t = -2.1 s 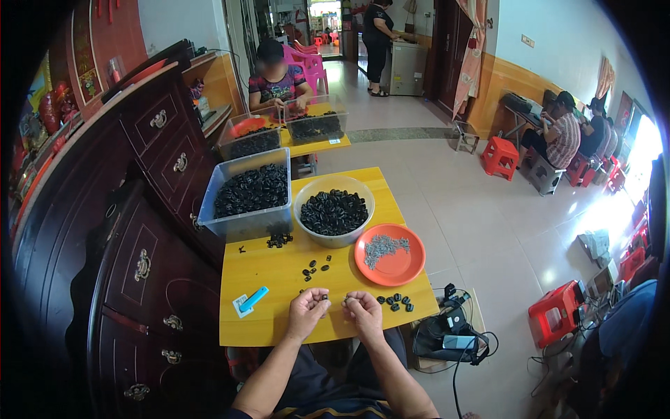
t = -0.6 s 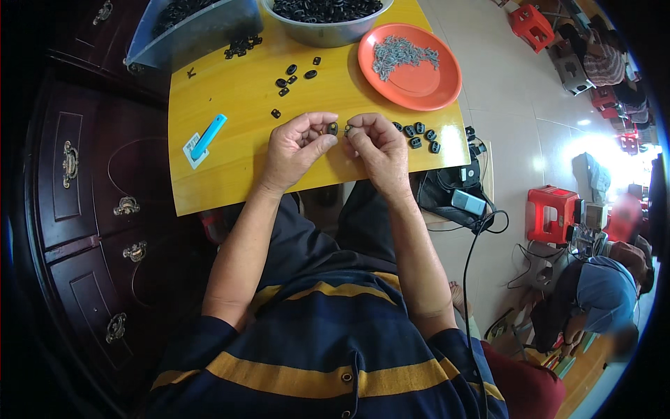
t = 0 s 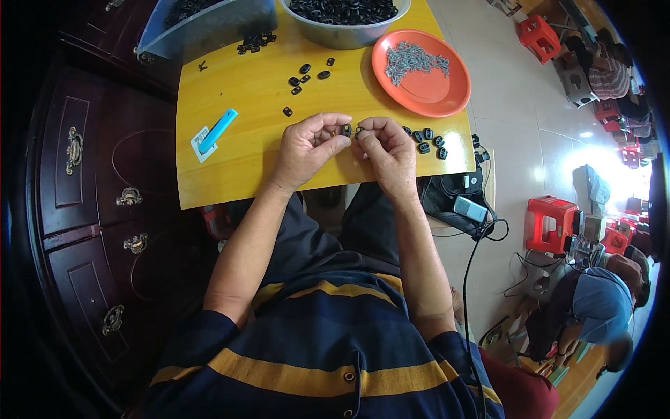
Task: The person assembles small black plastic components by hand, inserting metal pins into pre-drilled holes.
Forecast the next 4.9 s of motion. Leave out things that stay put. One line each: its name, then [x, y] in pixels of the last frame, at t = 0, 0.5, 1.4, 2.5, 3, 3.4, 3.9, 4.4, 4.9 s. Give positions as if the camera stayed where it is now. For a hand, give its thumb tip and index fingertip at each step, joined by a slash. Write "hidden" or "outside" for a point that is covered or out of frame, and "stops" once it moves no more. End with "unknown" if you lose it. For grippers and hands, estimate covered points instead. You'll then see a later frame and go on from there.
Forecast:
black plastic clip half: [347, 130] [356, 143] [367, 151] hidden hidden hidden hidden hidden hidden
black plastic clip half: [359, 131] [362, 144] [371, 152] hidden hidden hidden hidden hidden hidden
bunch of assembled black clips: [427, 141] [427, 141] [427, 141] [433, 143] [428, 160] [423, 177] [415, 198] hidden hidden
left hand: [347, 142]/[348, 121] [353, 151]/[364, 134] [369, 159]/[372, 139] [414, 185]/[425, 144] [436, 188]/[447, 145] [429, 218]/[445, 197] [402, 202]/[401, 155] [290, 128]/[322, 123] outside/[189, 3]
right hand: [363, 134]/[361, 128] [366, 142]/[361, 142] [380, 146]/[369, 147] [423, 192]/[415, 189] [440, 173]/[416, 162] [430, 179]/[416, 169] [438, 183]/[419, 170] [275, 176]/[279, 129] [346, 312]/[292, 299]

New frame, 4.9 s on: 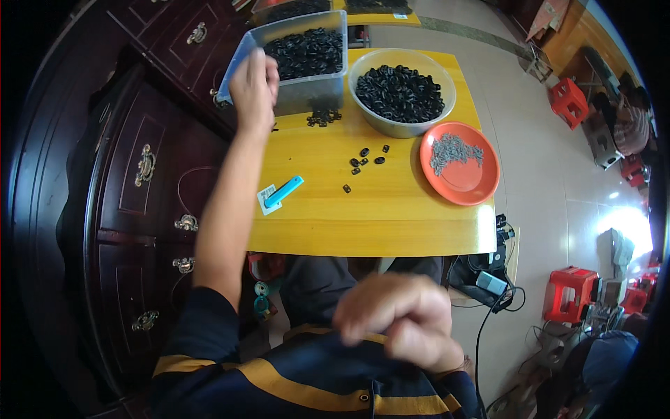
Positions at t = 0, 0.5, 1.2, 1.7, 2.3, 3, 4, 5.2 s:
black plastic clip half: [385, 148] [385, 148] hidden hidden [427, 215] [418, 219] [421, 217] [396, 206]
left hand: [259, 51]/[277, 70] [376, 149]/[378, 145] [391, 145]/[387, 140] [391, 148]/[388, 147] [443, 203]/[438, 205] [455, 169]/[456, 167] [443, 173]/[441, 172] [386, 205]/[389, 196]
right hand: [393, 338]/[360, 329] outside [399, 240]/[389, 236] [401, 224]/[393, 219] [436, 220]/[436, 219] [429, 225]/[430, 228] [429, 222]/[430, 216] [400, 211]/[400, 207]

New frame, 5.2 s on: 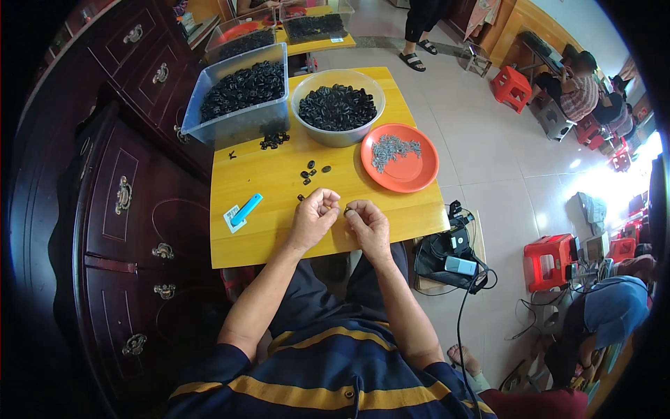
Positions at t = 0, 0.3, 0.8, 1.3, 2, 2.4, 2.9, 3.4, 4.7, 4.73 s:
black oval plastic piece: [326, 169] [326, 169] [326, 169] [326, 169] [326, 169] [342, 184] [342, 205] [342, 208] [347, 216] [348, 216]
left hand: [336, 208]/[337, 200] [340, 211]/[339, 200] [339, 209]/[339, 197] [339, 208]/[338, 197] [321, 170]/[323, 160] [336, 185]/[339, 186] [340, 210]/[345, 198] [342, 215]/[347, 201] [348, 220]/[352, 209] [348, 221]/[352, 209]

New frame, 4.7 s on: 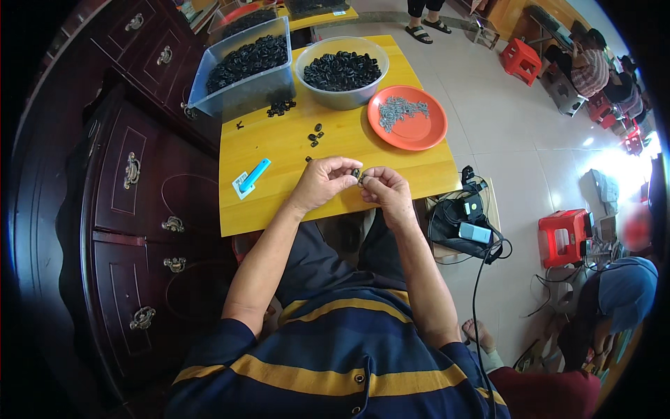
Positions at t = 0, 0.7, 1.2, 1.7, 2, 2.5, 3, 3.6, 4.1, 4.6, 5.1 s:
black plastic clip half: [362, 178] [362, 179] [364, 175] [360, 175] [363, 174] [403, 174] [410, 170] [418, 165] stops
black oval plastic piece: [356, 173] [361, 179] [364, 175] [360, 174] [363, 174] [403, 173] [410, 170] [418, 165] stops
left hand: [357, 179]/[361, 168] [360, 188]/[365, 164] [362, 180]/[364, 164] [360, 182]/[363, 166] [364, 181]/[368, 166] [338, 182]/[336, 166] [311, 162]/[311, 156] [356, 173]/[358, 171] [398, 123]/[400, 116] [408, 121]/[407, 119] [408, 119]/[405, 120]
right hand: [366, 178]/[364, 176] [366, 177]/[362, 179] [374, 172]/[366, 171] [370, 171]/[362, 172] [373, 171]/[365, 174] [408, 171]/[410, 173] [420, 163]/[422, 159] [367, 168]/[360, 172] [369, 178]/[365, 175] [370, 176]/[365, 174] [374, 173]/[368, 173]

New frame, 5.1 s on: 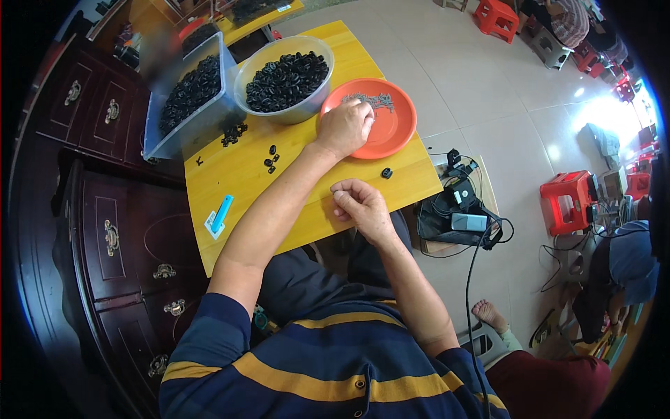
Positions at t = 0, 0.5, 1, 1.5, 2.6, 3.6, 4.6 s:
left hand: [369, 119]/[367, 120] [340, 190]/[338, 186] [325, 204]/[321, 201] [312, 197]/[312, 204] [291, 192]/[294, 195] [297, 195]/[298, 196] [263, 165]/[266, 162]
right hand: [338, 191]/[333, 191] [358, 181]/[351, 186] [334, 198]/[331, 204] [339, 177]/[342, 180] [309, 190]/[308, 188] stops

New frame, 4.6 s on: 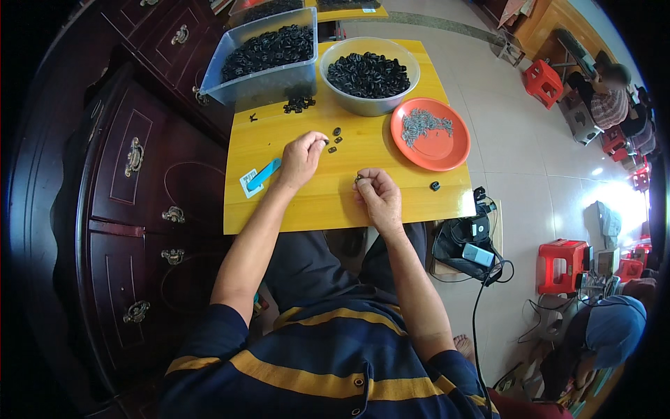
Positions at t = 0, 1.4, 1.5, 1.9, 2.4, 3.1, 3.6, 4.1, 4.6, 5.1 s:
black plastic clip half: [359, 179] [364, 176] [364, 175] [367, 174] [357, 180] [354, 180] [359, 179] [373, 170] [367, 173] [359, 179]
black oval plastic piece: [326, 141] [353, 179] [355, 180] [348, 177] [338, 178] [343, 178] [342, 178] [347, 185] [351, 191] [344, 175]
left hand: [322, 142]/[324, 140] [349, 181]/[353, 177] [352, 182]/[355, 178] [347, 180]/[350, 178] [338, 184]/[342, 173] [340, 185]/[347, 173] [340, 183]/[344, 173] [371, 207]/[370, 202] [350, 195]/[356, 185] [343, 183]/[347, 170]
right hand: [361, 181]/[359, 175] [367, 177]/[364, 173] [366, 177]/[365, 172] [367, 177]/[367, 172] [359, 181]/[357, 177] [356, 183]/[355, 179] [361, 180]/[360, 175] [375, 171]/[375, 166] [370, 174]/[369, 169] [360, 179]/[358, 176]

